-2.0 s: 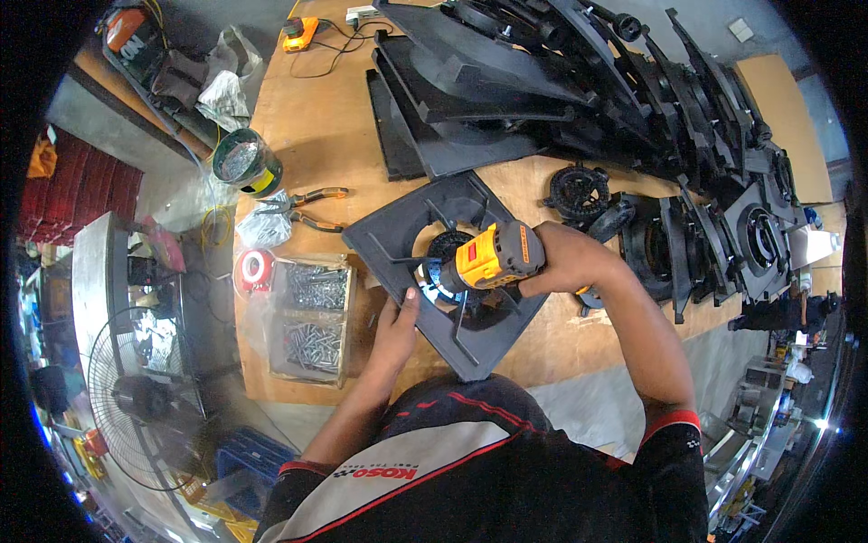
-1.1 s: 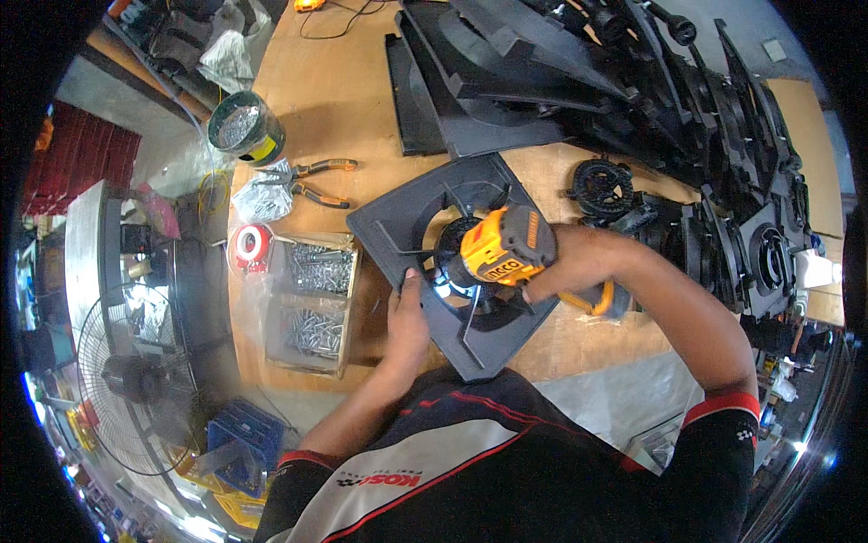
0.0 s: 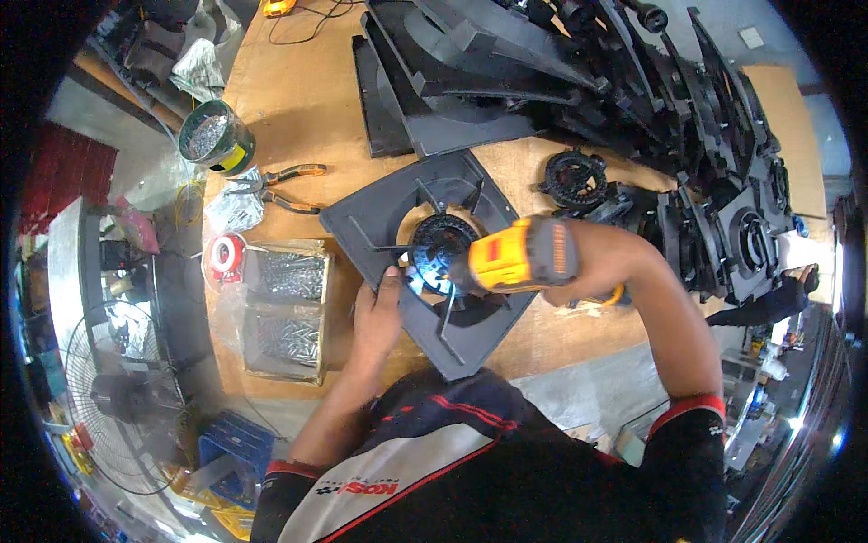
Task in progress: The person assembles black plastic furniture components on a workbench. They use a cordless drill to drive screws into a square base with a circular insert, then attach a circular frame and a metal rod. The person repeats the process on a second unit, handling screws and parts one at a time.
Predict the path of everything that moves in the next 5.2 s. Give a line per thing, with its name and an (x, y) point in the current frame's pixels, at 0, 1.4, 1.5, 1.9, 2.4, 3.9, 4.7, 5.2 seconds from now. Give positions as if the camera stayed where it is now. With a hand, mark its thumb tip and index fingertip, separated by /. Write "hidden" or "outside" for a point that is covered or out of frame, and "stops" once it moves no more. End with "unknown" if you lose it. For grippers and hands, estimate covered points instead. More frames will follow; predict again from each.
yellow and black cordless drill: (532, 258) (570, 276) (572, 287) (569, 290) (558, 202) (536, 184) (302, 136) (312, 142)
black square stove base with round burner: (439, 252) (451, 244) (451, 239) (449, 239) (443, 238) (442, 249) (452, 264) (437, 269)
left hand: (391, 265)/(402, 272) (369, 263)/(377, 270) (373, 261)/(386, 269) (373, 264)/(385, 270) (380, 259)/(398, 264) (396, 253)/(401, 261) (368, 378)/(358, 360) (376, 288)/(403, 271)
right hand: (553, 306)/(532, 270) (568, 314)/(553, 298) (567, 326)/(552, 306) (563, 324)/(548, 299) (566, 244)/(544, 212) (558, 217)/(537, 180) (333, 132)/(308, 111) (390, 190)/(387, 160)

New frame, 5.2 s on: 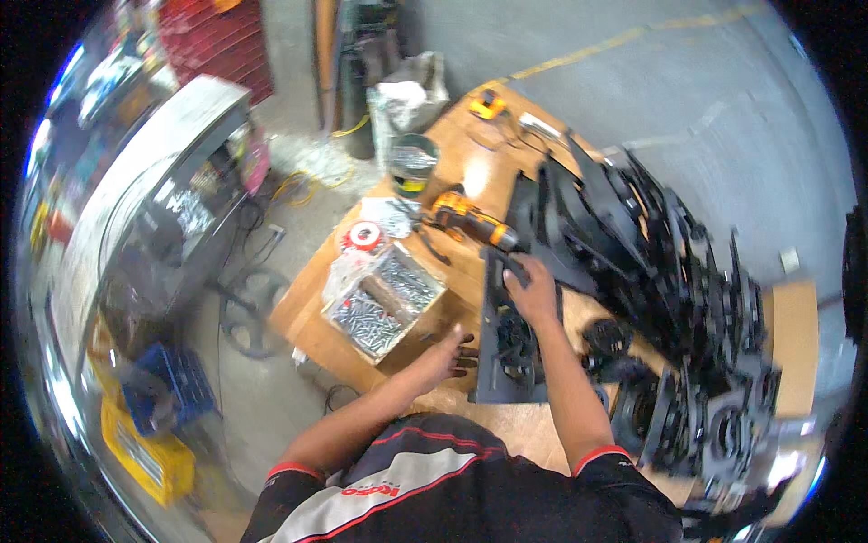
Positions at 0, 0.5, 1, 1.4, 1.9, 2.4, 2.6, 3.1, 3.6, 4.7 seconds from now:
black square stove base with round burner: (514, 337) (524, 343) (530, 393) (528, 381) (511, 364) (517, 371) (506, 368) (496, 363) stops
small silver wrench: hidden (625, 477) (625, 477) (613, 479) (589, 481) (534, 403) (534, 392) (514, 414) (539, 396) (535, 412)
left hand: (466, 328)/(478, 335) (472, 310)/(487, 323) (512, 389)/(488, 360) (526, 439)/(516, 401) (511, 420)/(503, 387) (509, 400)/(506, 370) (493, 378)/(482, 353) (491, 377)/(479, 358) stops
right hand: (511, 275)/(518, 257) (569, 484)/(572, 481) (604, 476)/(612, 474) (609, 473)/(614, 473) (585, 478)/(586, 479) (530, 406)/(524, 399) (530, 392)/(522, 388) (508, 402)/(500, 405) (527, 394)/(526, 404) (517, 397)/(510, 409)

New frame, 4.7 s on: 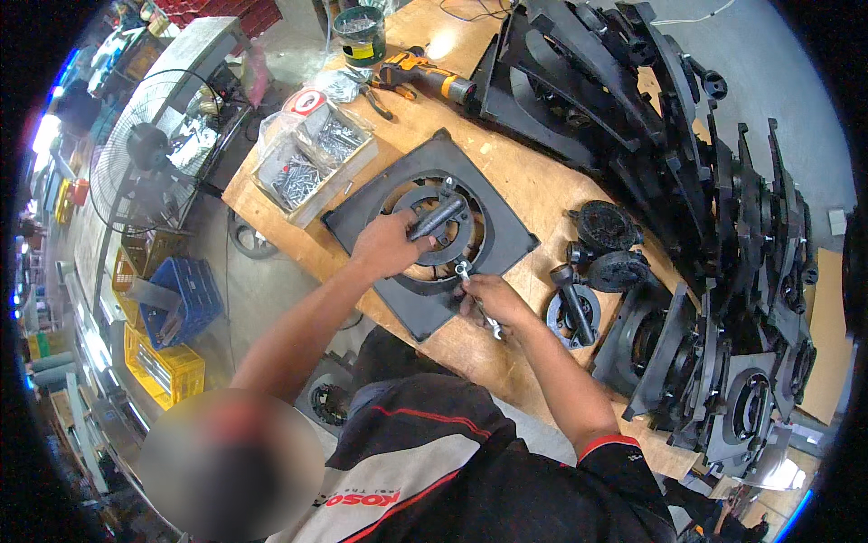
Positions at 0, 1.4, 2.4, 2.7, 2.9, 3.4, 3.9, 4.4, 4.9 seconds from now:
small silver wrench: (479, 299) (450, 296) (483, 296) (464, 301) (466, 297) (485, 178) (486, 184) (489, 186) (486, 178)
right hand: (466, 279)/(457, 295) (451, 281)/(437, 289) (474, 282)/(471, 302) (463, 285)/(457, 302) (461, 281)/(454, 299) (477, 182)/(493, 182) (479, 187)/(497, 190) (484, 190)/(500, 193) (482, 182)/(495, 179)

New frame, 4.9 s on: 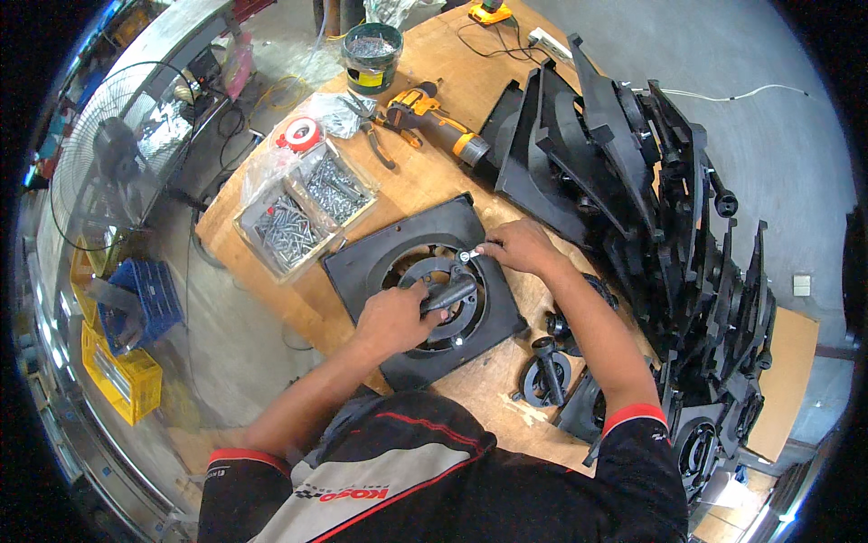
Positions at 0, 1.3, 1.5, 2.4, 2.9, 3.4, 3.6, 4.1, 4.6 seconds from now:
black square stove base with round burner: (431, 295) (430, 295) (430, 295) (444, 303) stops
small silver wrench: (486, 250) (489, 228) (495, 236) (506, 276) (499, 295) (511, 266) (504, 262) (505, 286) (519, 283)
left hand: (442, 316)/(419, 302) (442, 317)/(420, 303) (440, 321)/(420, 305) (449, 326)/(435, 304) (446, 329)/(431, 305) stops
right hand: (480, 252)/(491, 246) (488, 218)/(489, 215) (494, 230)/(496, 228) (512, 281)/(515, 282) (500, 295)/(501, 304) (517, 270)/(518, 268) (504, 266)/(509, 259) (498, 290)/(514, 288) (507, 287)/(519, 283)

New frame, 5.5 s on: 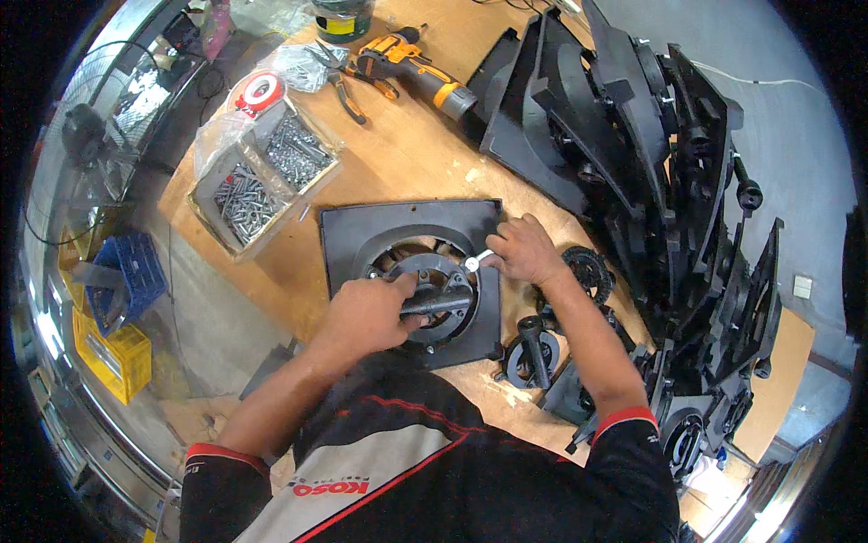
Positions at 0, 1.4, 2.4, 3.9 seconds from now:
small silver wrench: (491, 251) (349, 285) (350, 259) (355, 292)
left hand: (419, 322)/(407, 286) (335, 300)/(338, 290) (338, 218)/(333, 211) (351, 308)/(350, 288)
right hand: (485, 264)/(497, 249) (383, 274)/(379, 260) (384, 283)/(386, 265) (388, 280)/(381, 263)

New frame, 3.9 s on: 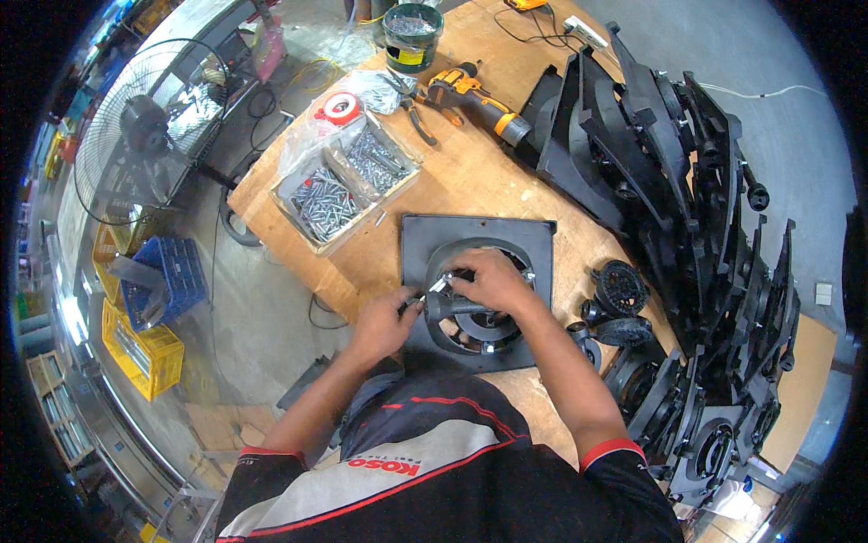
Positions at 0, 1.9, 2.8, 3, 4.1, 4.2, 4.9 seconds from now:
black square stove base with round burner: (477, 295) (470, 297) (480, 299) (478, 292) (657, 489) (658, 489) (709, 484)
small silver wrench: (422, 295) (401, 276) (410, 200) (382, 203) (691, 447) (718, 471) outside
left hand: (417, 308)/(416, 291) (359, 232)/(364, 229) (394, 202)/(392, 223) (372, 209)/(376, 225) (691, 491)/(717, 424) (697, 489)/(713, 437) (634, 531)/(652, 533)
right hand: (454, 283)/(448, 269) (447, 294)/(435, 262) (449, 307)/(472, 274) (443, 301)/(459, 268) (665, 495)/(691, 499) (662, 490)/(690, 492) (690, 482)/(707, 452)

